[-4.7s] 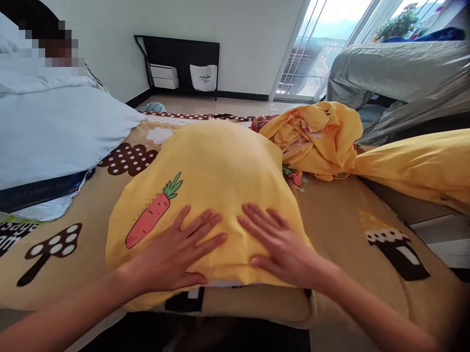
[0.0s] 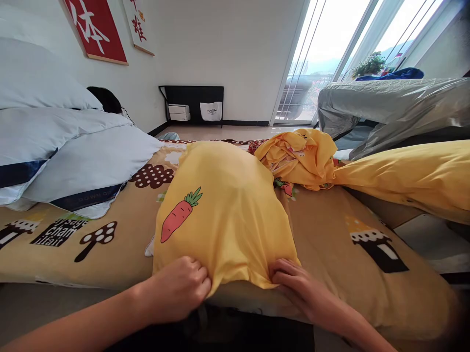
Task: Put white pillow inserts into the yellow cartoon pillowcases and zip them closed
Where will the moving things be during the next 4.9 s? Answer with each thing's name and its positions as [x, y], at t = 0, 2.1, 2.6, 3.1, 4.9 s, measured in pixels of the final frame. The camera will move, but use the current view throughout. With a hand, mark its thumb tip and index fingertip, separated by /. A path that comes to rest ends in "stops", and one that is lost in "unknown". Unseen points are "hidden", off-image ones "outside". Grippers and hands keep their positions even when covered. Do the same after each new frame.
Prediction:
yellow cartoon pillowcase: [222, 210] [248, 122] [254, 99] [195, 153] [210, 153]
white pillow insert: hidden hidden hidden [200, 228] [216, 237]
right hand: [281, 284]/[280, 295] [304, 105]/[310, 117] outside/[203, 5] [175, 177]/[178, 168] [288, 254]/[284, 232]

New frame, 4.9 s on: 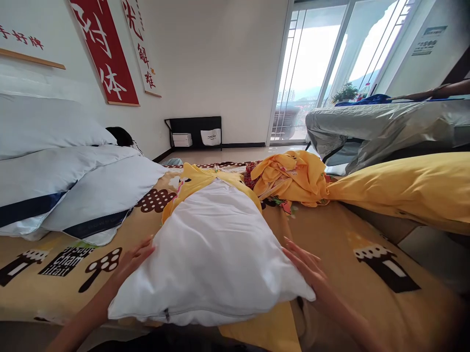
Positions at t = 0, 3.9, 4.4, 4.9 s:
yellow cartoon pillowcase: [209, 178] [198, 183] [205, 208] [217, 211]
white pillow insert: [214, 254] hidden hidden [228, 254]
right hand: [290, 274]/[282, 251] [235, 188]/[235, 195] [242, 274]/[230, 282] [251, 261]/[239, 227]

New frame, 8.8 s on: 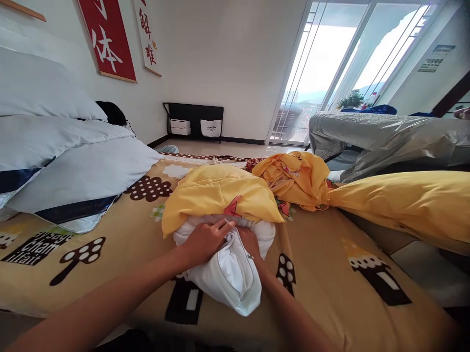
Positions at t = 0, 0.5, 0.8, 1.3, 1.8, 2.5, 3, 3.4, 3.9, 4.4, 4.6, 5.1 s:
yellow cartoon pillowcase: [220, 193] [220, 193] [220, 193] [220, 193] [222, 185] [218, 182] [218, 180] [217, 178] [215, 173] [210, 175] [208, 177] [204, 180]
white pillow insert: [226, 261] [228, 251] [225, 245] [230, 237] [225, 236] [224, 223] [228, 218] [230, 219] [227, 213] [231, 215] [225, 220] [226, 231]
left hand: [225, 237]/[235, 225] [218, 224]/[217, 230] [221, 231]/[214, 237] [210, 220]/[210, 219] [197, 199]/[197, 194] [188, 205]/[192, 208] [188, 213]/[194, 209] [184, 207]/[190, 206] [189, 183]/[191, 187] [196, 206]/[197, 208] [191, 208]/[189, 207] [218, 205]/[223, 199]
right hand: [227, 233]/[224, 229] [254, 343]/[262, 263] [213, 259]/[227, 231] [232, 255]/[221, 224] [242, 271]/[219, 236] [209, 215]/[199, 209] [226, 202]/[224, 200] [228, 198]/[229, 196] [213, 218]/[198, 197] [206, 203]/[205, 201] [208, 226]/[206, 203] [231, 233]/[221, 217]

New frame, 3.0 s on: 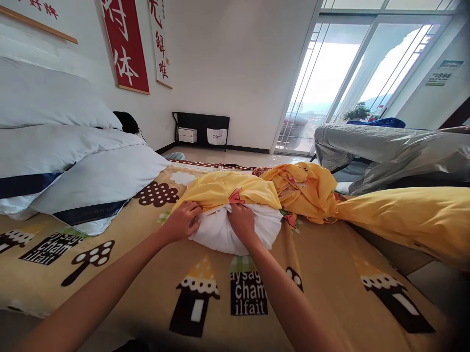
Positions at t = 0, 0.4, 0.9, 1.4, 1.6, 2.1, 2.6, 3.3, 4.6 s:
yellow cartoon pillowcase: [226, 190] [225, 188] [224, 183] [219, 185] [216, 187] [213, 190] [211, 194] [208, 187] [188, 175]
white pillow insert: [234, 228] [236, 228] [234, 223] [236, 225] [232, 230] [231, 240] [228, 239] [224, 225] [233, 199]
left hand: [195, 221]/[201, 217] [191, 214]/[197, 214] [197, 191]/[199, 196] [203, 214]/[204, 216] [198, 216]/[196, 215] [225, 214]/[230, 208] [218, 214]/[222, 209] [216, 207]/[217, 207] [211, 194]/[207, 206]
right hand: [232, 211]/[229, 209] [234, 207]/[235, 206] [219, 227]/[205, 206] [213, 211]/[211, 209] [214, 234]/[212, 212] [237, 243]/[227, 226] [251, 249]/[245, 239] [219, 202]/[214, 198] [194, 181]/[194, 173]

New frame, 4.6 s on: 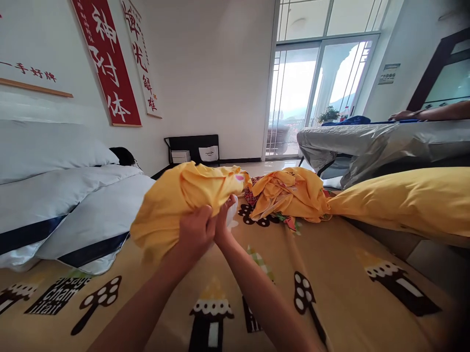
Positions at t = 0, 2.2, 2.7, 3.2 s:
yellow cartoon pillowcase: [187, 200] [220, 231] [230, 233] [223, 242]
white pillow insert: [231, 213] [205, 213] [199, 214] [209, 215]
left hand: [209, 212]/[207, 224] [166, 228]/[163, 232] [142, 220]/[144, 224] [154, 221]/[149, 225]
right hand: [194, 203]/[192, 196] [279, 215]/[282, 218] [305, 229]/[312, 244] [309, 230]/[313, 234]

